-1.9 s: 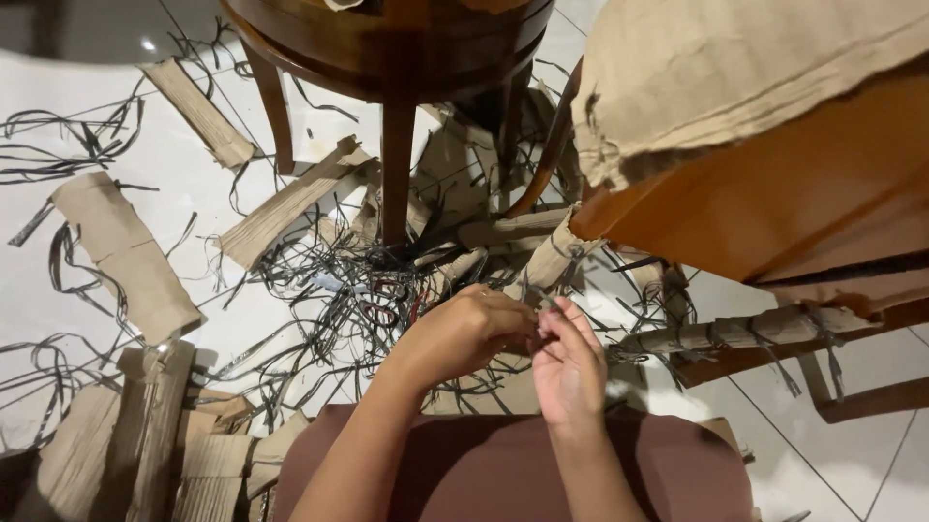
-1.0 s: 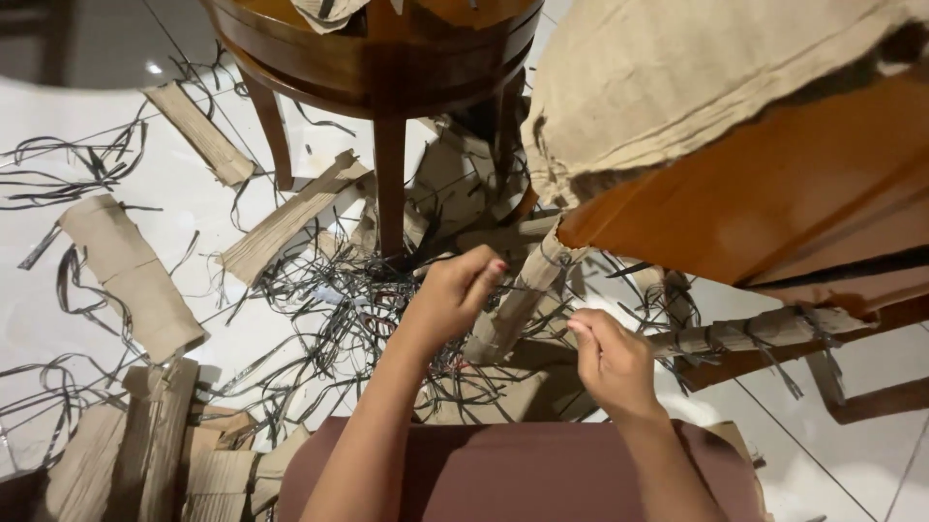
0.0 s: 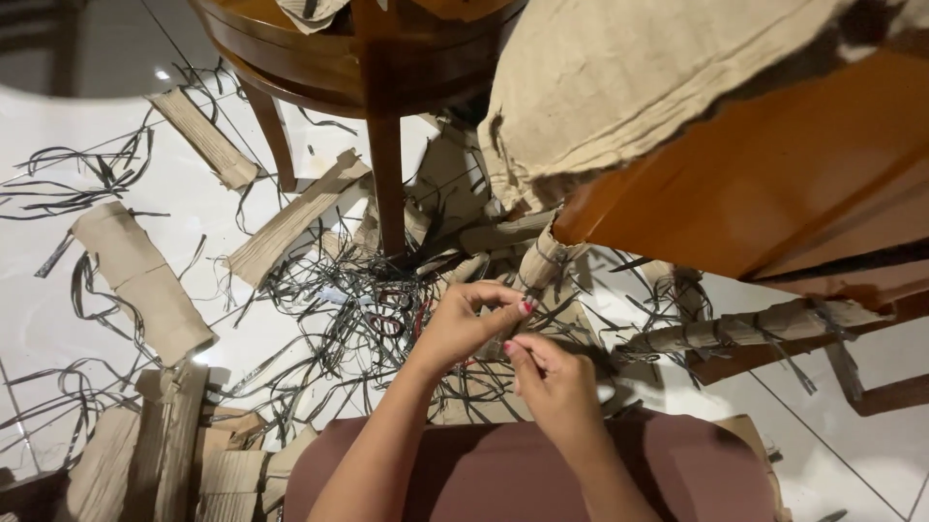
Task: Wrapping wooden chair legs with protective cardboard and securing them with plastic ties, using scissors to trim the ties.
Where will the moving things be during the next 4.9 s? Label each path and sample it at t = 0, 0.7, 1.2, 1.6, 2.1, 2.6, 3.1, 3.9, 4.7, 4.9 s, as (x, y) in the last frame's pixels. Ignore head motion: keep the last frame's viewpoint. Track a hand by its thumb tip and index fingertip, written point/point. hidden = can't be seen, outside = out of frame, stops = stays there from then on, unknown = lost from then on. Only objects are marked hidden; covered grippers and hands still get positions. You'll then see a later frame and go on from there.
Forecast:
black plastic tie: (524, 315) (531, 300) (525, 298) (531, 303) (529, 313) (531, 288) stops
black plastic tie: hidden hidden hidden hidden hidden hidden (474, 394) (455, 358) (439, 269) (454, 309)
left hand: (530, 310)/(534, 306) (519, 316)/(530, 302) (519, 306)/(520, 300) (524, 307)/(520, 302) (522, 310)/(519, 304) (408, 307)/(428, 292) (389, 323)/(415, 322) (436, 350)/(442, 351) (467, 295)/(460, 299) (460, 320)/(458, 328)
right hand: (509, 353)/(505, 344) (530, 308)/(529, 303) (531, 311)/(535, 298) (545, 306)/(560, 294) (553, 320)/(569, 310) (506, 395)/(506, 381) (487, 394)/(490, 390) (474, 370)/(478, 362) (508, 357)/(504, 354) (506, 365)/(497, 359)

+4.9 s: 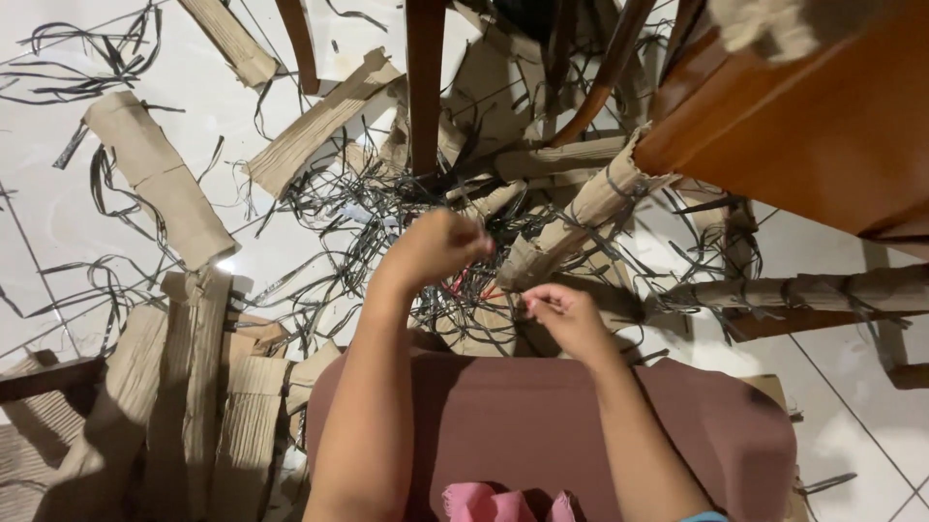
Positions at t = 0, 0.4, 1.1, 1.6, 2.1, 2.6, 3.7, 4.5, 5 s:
black plastic tie: hidden (478, 281) (500, 279) (523, 270) (580, 254) (576, 253) (565, 245) (551, 246) (563, 279)
left hand: (492, 252)/(488, 261) (454, 268)/(450, 277) (452, 259)/(455, 267) (524, 262)/(529, 257) (558, 253)/(547, 235) (568, 244)/(560, 223) (564, 222)/(572, 212) (546, 215)/(558, 223) (564, 285)/(553, 281)
right hand: (533, 304)/(524, 296) (490, 302)/(485, 285) (543, 292)/(529, 267) (528, 290)/(528, 285) (626, 285)/(622, 280) (601, 259)/(600, 249) (590, 220)/(588, 217) (602, 228)/(597, 211) (558, 297)/(556, 289)

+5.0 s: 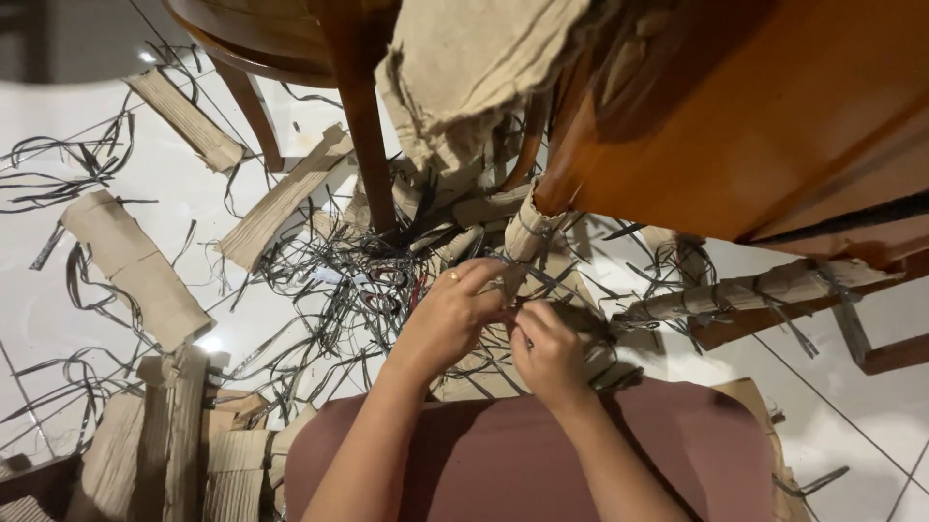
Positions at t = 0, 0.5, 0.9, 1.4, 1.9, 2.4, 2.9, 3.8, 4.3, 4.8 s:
black plastic tie: (512, 306) (483, 312) (510, 307) (496, 289) (503, 283) (501, 298) (480, 288) (511, 285) (491, 296) (513, 287)
left hand: (508, 310)/(500, 308) (508, 315)/(513, 313) (507, 302)/(504, 286) (494, 298)/(495, 267) (502, 293)/(500, 239) (503, 298)/(510, 293) (429, 253)/(444, 277) (492, 286)/(488, 275) (508, 279)/(509, 273) (506, 286)/(509, 276)
right hand: (514, 323)/(511, 317) (477, 328)/(473, 322) (524, 314)/(522, 315) (507, 302)/(500, 303) (511, 299)/(504, 299) (511, 312)/(498, 314) (501, 314)/(500, 301) (527, 298)/(534, 292) (482, 326)/(487, 328) (531, 295)/(527, 283)

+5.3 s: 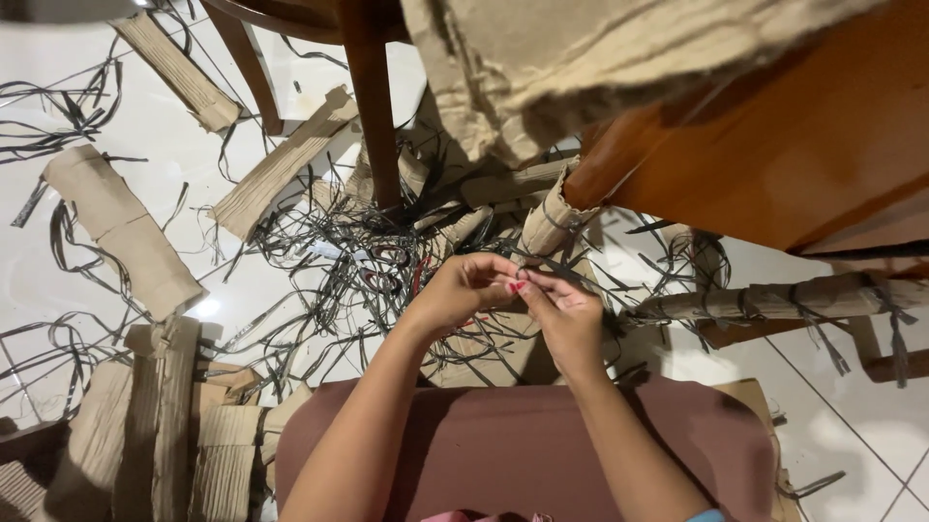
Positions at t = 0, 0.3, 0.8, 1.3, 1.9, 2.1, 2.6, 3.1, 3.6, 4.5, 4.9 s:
black plastic tie: (520, 280) (517, 275) (522, 276) (527, 276) (496, 276) (496, 276) (496, 276) (496, 276) (496, 276) hidden hidden
black plastic tie: hidden hidden hidden hidden hidden hidden (485, 324) (479, 313) (485, 310) (533, 284) (522, 276)
left hand: (526, 292)/(529, 274) (527, 284)/(525, 283) (522, 289)/(517, 283) (520, 287)/(522, 279) (455, 289)/(432, 258) (413, 295)/(424, 287) (443, 298)/(468, 305) (448, 314)/(466, 297) (458, 299)/(457, 303) (494, 289)/(498, 256) (504, 257)/(502, 250)
right hand: (518, 287)/(525, 275) (524, 288)/(527, 278) (525, 279)/(530, 270) (532, 287)/(538, 276) (564, 336)/(562, 323) (512, 365)/(505, 357) (498, 338)/(490, 334) (506, 329)/(498, 320) (514, 326)/(512, 319) (575, 286)/(576, 285) (545, 277)/(546, 276)

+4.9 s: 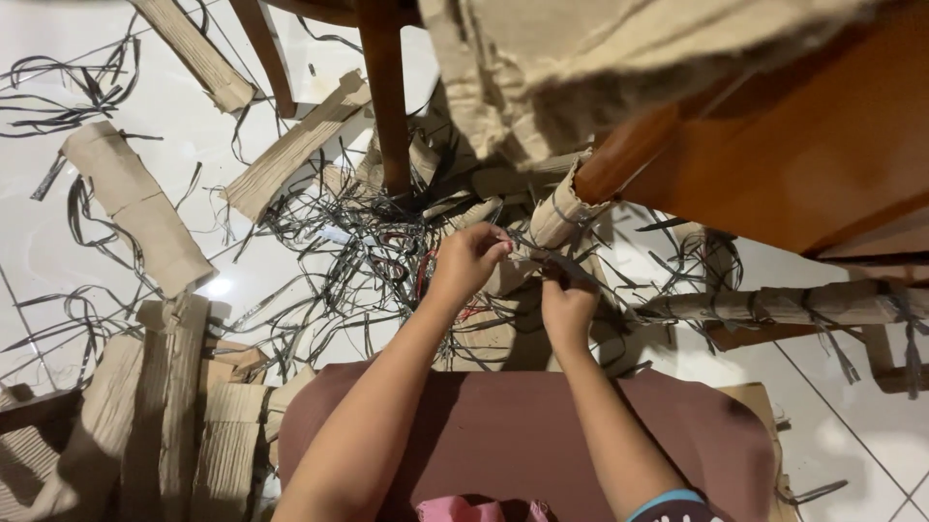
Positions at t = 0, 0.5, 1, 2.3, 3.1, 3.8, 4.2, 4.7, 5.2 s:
black plastic tie: (527, 267) (529, 271) (529, 274) (512, 300) (514, 283) stops
left hand: (510, 247)/(508, 240) (519, 258)/(530, 248) (513, 260)/(521, 212) (520, 296)/(520, 301) (513, 286)/(512, 256) (512, 302)/(500, 265) (514, 305)/(505, 271) stops
right hand: (550, 269)/(551, 268) (545, 266)/(542, 266) (554, 273)/(556, 269) (509, 317)/(509, 310) (519, 293)/(520, 287) (514, 302)/(517, 288) (537, 292)/(531, 288) (527, 291)/(528, 286) (522, 285)/(519, 282)

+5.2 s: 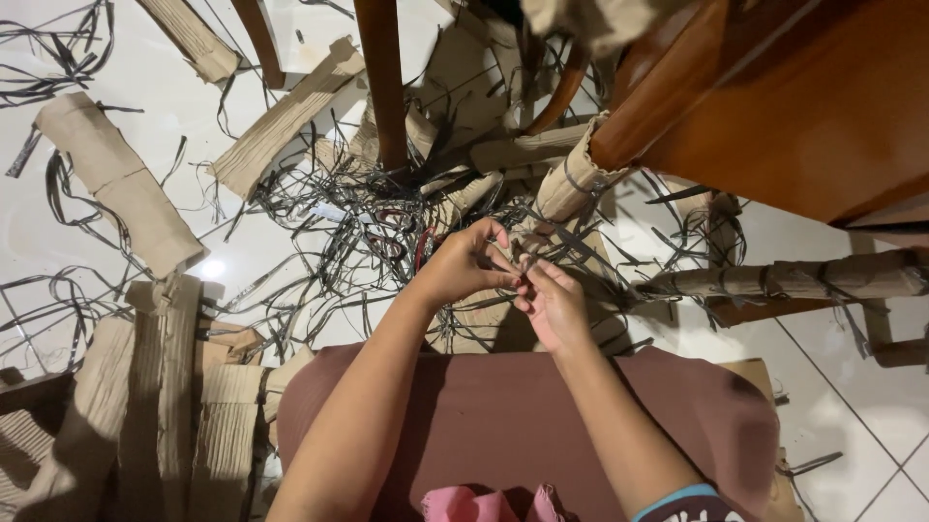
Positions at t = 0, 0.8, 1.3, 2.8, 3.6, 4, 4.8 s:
left hand: (522, 287)/(513, 251) (525, 290)/(516, 257) (525, 288)/(515, 259) (517, 252)/(518, 252) (539, 261)/(536, 252) (538, 263)/(534, 251) (531, 267)/(534, 252)
right hand: (526, 264)/(522, 262) (538, 266)/(528, 270) (555, 277)/(541, 279) (565, 237)/(565, 252) (512, 324)/(516, 337) (531, 306)/(514, 290) (540, 269)/(537, 267)

